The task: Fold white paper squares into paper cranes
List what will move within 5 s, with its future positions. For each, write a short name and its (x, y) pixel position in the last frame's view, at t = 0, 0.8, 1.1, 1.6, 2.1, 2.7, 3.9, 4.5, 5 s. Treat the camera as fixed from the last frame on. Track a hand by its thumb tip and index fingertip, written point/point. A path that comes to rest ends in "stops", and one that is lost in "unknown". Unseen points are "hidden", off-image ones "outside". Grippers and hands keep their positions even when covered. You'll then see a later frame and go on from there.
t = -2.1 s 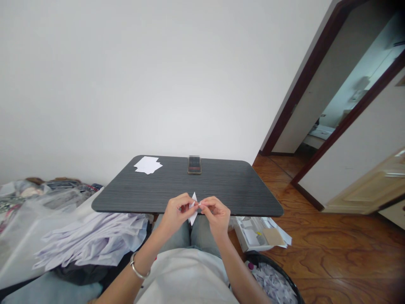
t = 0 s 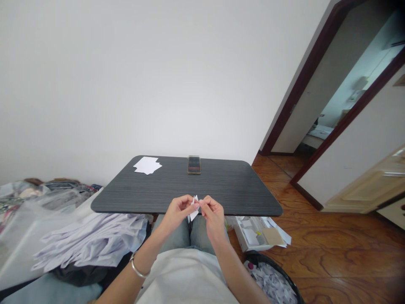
white paper crane: (194, 209) (201, 204) (199, 203) (200, 202) (198, 201) (198, 198) (201, 201) (206, 198) (229, 187)
left hand: (200, 205)/(198, 208) (200, 211)/(196, 210) (197, 204)/(195, 213) (197, 203)/(196, 213) (195, 201)/(193, 212) (191, 197)/(188, 208) (195, 201)/(199, 205) (189, 195)/(191, 196) (169, 182)/(170, 182)
right hand: (200, 201)/(203, 211) (208, 195)/(207, 203) (205, 197)/(207, 206) (209, 198)/(210, 209) (207, 196)/(209, 205) (208, 197)/(210, 205) (209, 194)/(211, 202) (215, 193)/(216, 200) (238, 185)/(238, 190)

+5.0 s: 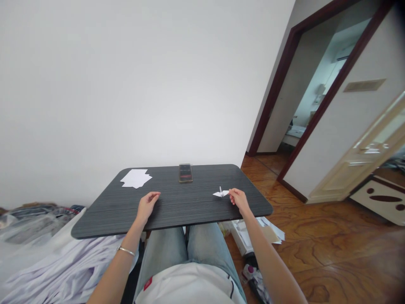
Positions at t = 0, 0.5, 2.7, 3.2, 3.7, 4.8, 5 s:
white paper crane: (221, 193) (233, 182) hidden (229, 165) stops
left hand: (160, 195)/(161, 194) (160, 194)/(161, 194) (163, 193)/(163, 194) (162, 194)/(162, 195) (161, 193)/(162, 194) (166, 203)/(165, 193) (167, 203)/(166, 193)
right hand: (229, 190)/(229, 195) (239, 179)/(239, 177) unknown

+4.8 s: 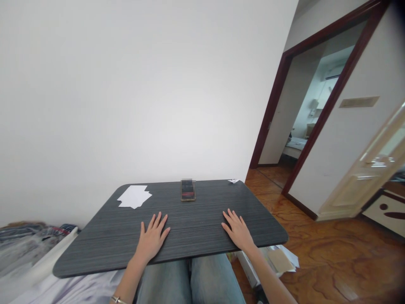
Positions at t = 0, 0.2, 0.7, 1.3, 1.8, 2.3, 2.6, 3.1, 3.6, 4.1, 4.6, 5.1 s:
white paper square: hidden hidden hidden hidden hidden hidden (139, 198) (137, 193) (164, 208) (181, 221) (191, 239) (192, 241)
left hand: (169, 229)/(167, 216) (169, 229)/(168, 216) (167, 229)/(162, 216) (143, 210)/(138, 204) (142, 208)/(141, 201) (143, 207)/(141, 199) (143, 206)/(140, 199) (145, 211)/(142, 198) (163, 235)/(168, 218) (175, 257)/(183, 236) (190, 286)/(199, 265) (180, 264)/(185, 232)

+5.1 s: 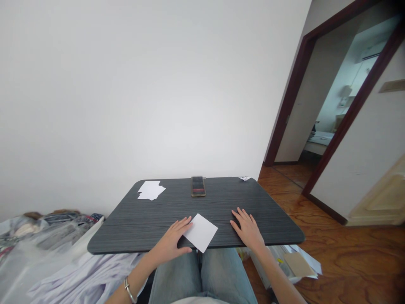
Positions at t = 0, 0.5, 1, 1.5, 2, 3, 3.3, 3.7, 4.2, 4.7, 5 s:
white paper square: (201, 232) (201, 234) (199, 227) (202, 223) (204, 220) (202, 214) (202, 214) (203, 214) (201, 222) stops
left hand: (189, 252)/(194, 223) (194, 248)/(198, 228) (185, 229)/(195, 223) (191, 224)/(199, 218) (193, 225)/(195, 221) (190, 221)/(185, 226) (190, 221)/(184, 226) (191, 221)/(185, 224) (199, 224)/(201, 217) (199, 217)/(196, 213) (200, 218)/(197, 214)

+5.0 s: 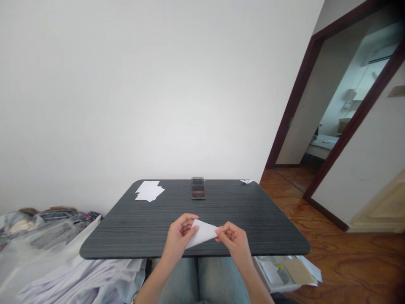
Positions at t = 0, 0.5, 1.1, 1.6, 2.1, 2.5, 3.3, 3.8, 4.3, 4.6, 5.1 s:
white paper square: (201, 232) (202, 235) (202, 237) (202, 237) (203, 239) stops
left hand: (201, 226)/(198, 220) (201, 228)/(198, 221) (201, 229)/(199, 223) (201, 230)/(200, 225) (201, 233)/(199, 228) (200, 233)/(197, 227) (200, 234)/(200, 228) stops
right hand: (216, 230)/(220, 237) (218, 232)/(222, 239) (218, 232)/(221, 239) (218, 231)/(222, 237) (219, 229)/(216, 233) (220, 229)/(217, 233) (222, 227)/(219, 233) (222, 227)/(220, 234) (226, 223)/(220, 232) (233, 221)/(222, 228) (229, 224)/(227, 234)

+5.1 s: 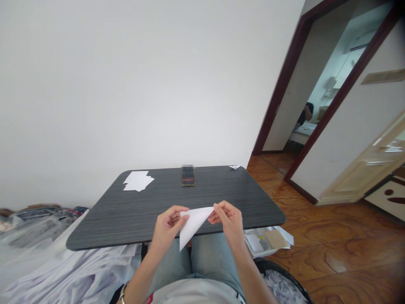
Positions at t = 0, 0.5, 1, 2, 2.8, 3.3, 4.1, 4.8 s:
white paper square: (193, 221) (192, 220) (194, 221) (190, 214) (189, 211) (190, 212) stops
left hand: (189, 217)/(188, 213) (188, 216)/(188, 212) (189, 216)/(189, 210) (187, 209)/(185, 205) (185, 211)/(166, 190) (186, 215)/(190, 209) (188, 218)/(191, 213) (190, 220)/(192, 215)
right hand: (214, 204)/(213, 213) (210, 207)/(209, 211) (210, 207)/(208, 214) (186, 231)/(184, 225) (207, 216)/(206, 208) (212, 210)/(209, 210) (215, 208)/(211, 209) (214, 206)/(210, 210)

